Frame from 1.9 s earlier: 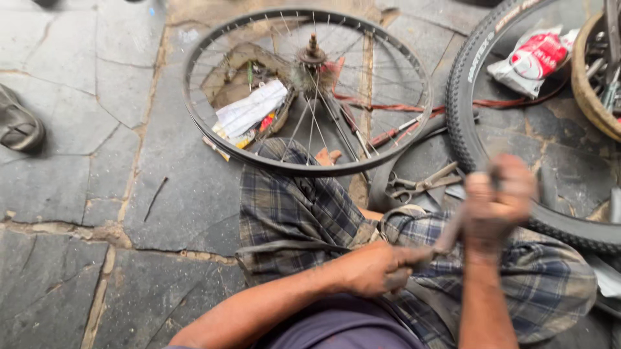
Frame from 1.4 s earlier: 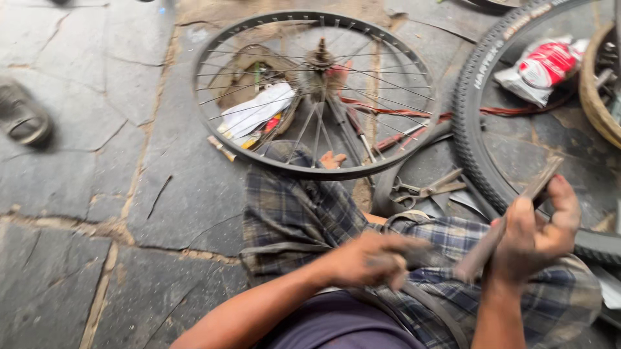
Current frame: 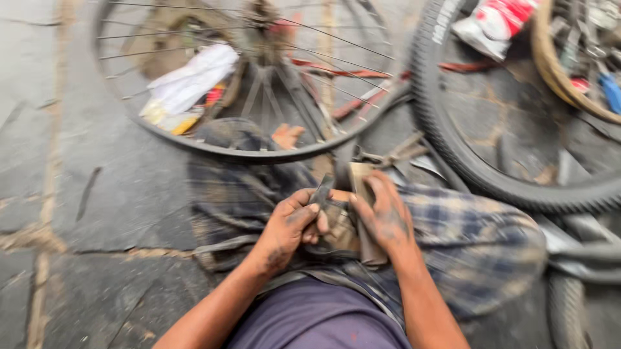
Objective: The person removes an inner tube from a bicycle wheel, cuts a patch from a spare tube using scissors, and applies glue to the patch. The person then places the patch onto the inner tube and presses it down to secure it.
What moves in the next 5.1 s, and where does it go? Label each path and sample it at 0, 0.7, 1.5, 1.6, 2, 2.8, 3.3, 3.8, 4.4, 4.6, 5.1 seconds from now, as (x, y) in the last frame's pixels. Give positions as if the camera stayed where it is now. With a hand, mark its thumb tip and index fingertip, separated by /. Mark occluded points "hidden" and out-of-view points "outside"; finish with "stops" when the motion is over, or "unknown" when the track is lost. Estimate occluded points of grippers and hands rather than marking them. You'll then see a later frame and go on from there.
long grey rubber strip: (322, 192) (325, 227) (329, 218) (329, 218) (321, 215) (343, 195) (359, 190) (364, 197) (361, 196) (362, 195) (364, 200)
yellow and red glue tube: (213, 96) (213, 96) (209, 93) (209, 92) (94, 135) (404, 238) (389, 216) (393, 212) (398, 207) stops
left hand: (319, 208)/(333, 199) (158, 174)/(166, 165) (208, 102)/(198, 96) (204, 100)/(194, 95) (96, 144)/(106, 141) (377, 231)/(377, 234) (365, 219)/(363, 218) (359, 226)/(362, 225) (359, 210)/(367, 214) (362, 209)/(372, 206) (361, 208)/(370, 210)
right hand: (357, 195)/(371, 176) (335, 203)/(329, 206) (333, 197)/(329, 204) (333, 197)/(330, 203) (329, 195)/(329, 199) (373, 210)/(376, 206) (399, 215)/(378, 208) (372, 202)/(367, 201) (363, 201)/(366, 194) (368, 200)/(369, 193) (374, 197)/(370, 191)

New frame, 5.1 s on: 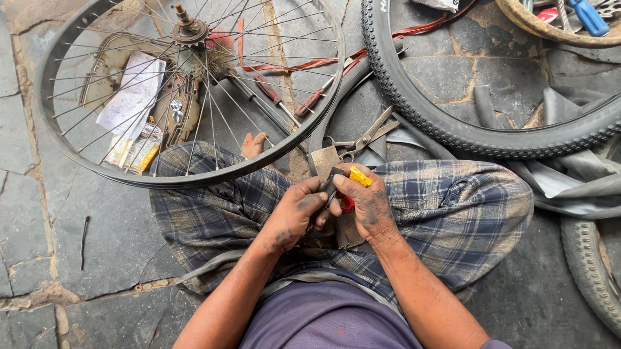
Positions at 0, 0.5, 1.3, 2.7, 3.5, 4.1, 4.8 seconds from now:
long grey rubber strip: (330, 184) (327, 187) (324, 178) (331, 182) (325, 185) (317, 177) (317, 199)
yellow and red glue tube: (355, 184) (354, 185) (357, 181) (388, 170) (365, 182) (386, 177) (335, 204)
left hand: (327, 193)/(338, 192) (324, 192)/(335, 191) (332, 196)/(339, 175) (331, 197)/(345, 182) (337, 197)/(338, 178) (315, 191)/(328, 167) (309, 193)/(324, 165)
right hand: (337, 179)/(335, 174) (337, 180)/(336, 174) (382, 159)/(358, 166) (395, 155)/(386, 157) (363, 169)/(361, 167) (368, 169)/(361, 164) (332, 190)/(319, 168)

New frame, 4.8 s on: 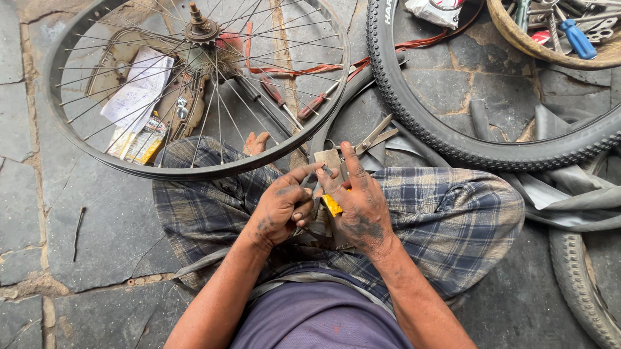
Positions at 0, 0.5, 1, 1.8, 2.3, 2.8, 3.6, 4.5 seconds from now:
long grey rubber strip: (315, 199) (314, 193) (316, 199) (315, 178) (316, 176) (319, 180) (327, 186) (320, 183)
yellow and red glue tube: (333, 204) (339, 201) (332, 204) (378, 173) (356, 180) (364, 177) (372, 172) (360, 179)
left hand: (307, 193)/(323, 166) (306, 194)/(322, 167) (305, 194)/(323, 167) (314, 193)/(326, 173) (321, 188)/(330, 170) (317, 186)/(329, 178) (325, 194)/(338, 177) (326, 194)/(332, 174)
right hand: (330, 191)/(319, 168) (326, 191)/(323, 168) (329, 195)/(314, 172) (406, 156)/(376, 157) (364, 168)/(349, 168) (372, 165)/(356, 165) (371, 163)/(367, 155) (359, 169)/(354, 167)

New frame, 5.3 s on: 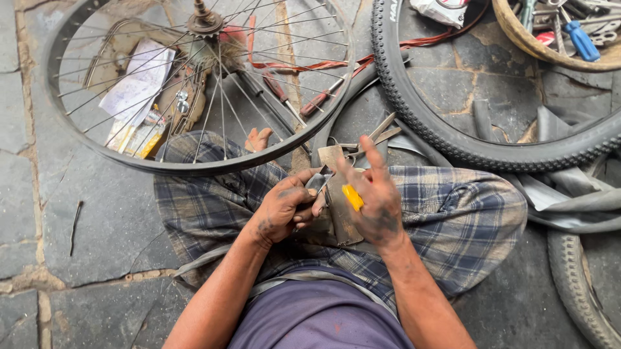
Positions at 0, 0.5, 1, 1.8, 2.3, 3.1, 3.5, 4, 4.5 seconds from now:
long grey rubber strip: (316, 182) (314, 187) (309, 173) (329, 221) (326, 216) (314, 194) (329, 192) (335, 198) (305, 221)
yellow and red glue tube: (353, 198) (333, 205) (386, 178) (265, 105) (164, 90) stops
left hand: (313, 192)/(332, 173) (313, 191)/(328, 176) (307, 180)/(324, 166) (326, 167)/(334, 153) (326, 168)/(337, 157) (308, 174)/(318, 156) (312, 172)/(325, 161) (313, 174)/(327, 158) (295, 188)/(310, 183)
right hand: (341, 183)/(335, 158) (330, 194)/(317, 174) (387, 164)/(381, 151) (231, 104)/(213, 86) (166, 49)/(170, 45) (329, 182)/(326, 172) (337, 167)/(334, 164) (396, 127)/(393, 119) (319, 210)/(312, 220)

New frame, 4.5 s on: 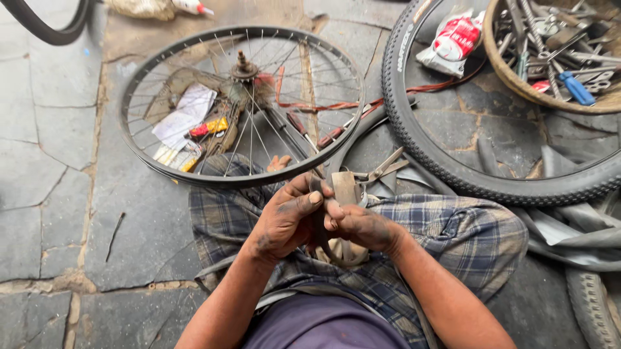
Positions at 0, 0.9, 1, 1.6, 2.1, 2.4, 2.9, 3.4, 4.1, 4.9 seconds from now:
long grey rubber strip: (321, 228) (326, 181) (323, 174) (271, 205) (354, 207) (353, 209) (348, 192) (380, 199) (374, 193) (388, 206)
left hand: (315, 193)/(327, 191) (105, 170)/(130, 180) outside outside/(16, 153) (279, 159)/(302, 179) (345, 180)/(366, 192) (290, 182)/(282, 189) (166, 174)/(161, 182) (348, 175)/(345, 185) (367, 189)/(370, 198)
right hand: (333, 222)/(327, 233) (454, 159)/(441, 152) (554, 142)/(525, 143) (510, 222)/(480, 206) (400, 201)/(393, 204) (377, 201)/(372, 204) (418, 192)/(410, 192) (602, 177)/(591, 176) (412, 195)/(403, 194) (425, 212)/(415, 204)

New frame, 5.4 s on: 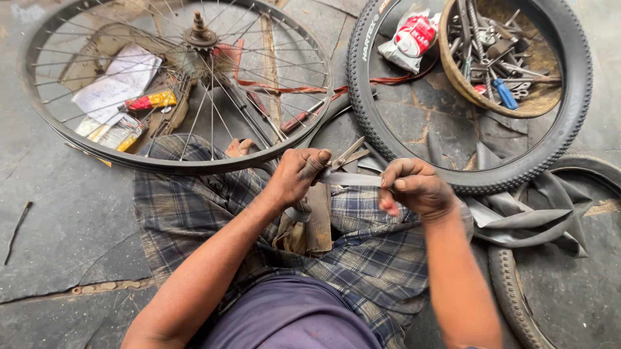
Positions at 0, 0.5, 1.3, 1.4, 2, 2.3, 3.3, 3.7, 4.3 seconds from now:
long grey rubber strip: (347, 179) (347, 170) (352, 170) (353, 175) (343, 178) (334, 183) (322, 183) (329, 191) (337, 186)
left hand: (329, 154)/(320, 177) (321, 154)/(317, 172) (322, 161)/(314, 175) (323, 163)/(316, 172) (327, 166)/(318, 171) (323, 160)/(314, 173) (320, 157)/(316, 181) (327, 169)/(318, 184) (324, 169)/(323, 187)
right hand: (400, 185)/(389, 183) (415, 186)/(390, 159) (414, 159)/(396, 158) (419, 158)/(396, 166) (367, 148)/(364, 158) (353, 173)/(360, 186) (327, 179)/(330, 184) (327, 174)/(332, 183) (336, 165)/(335, 170)

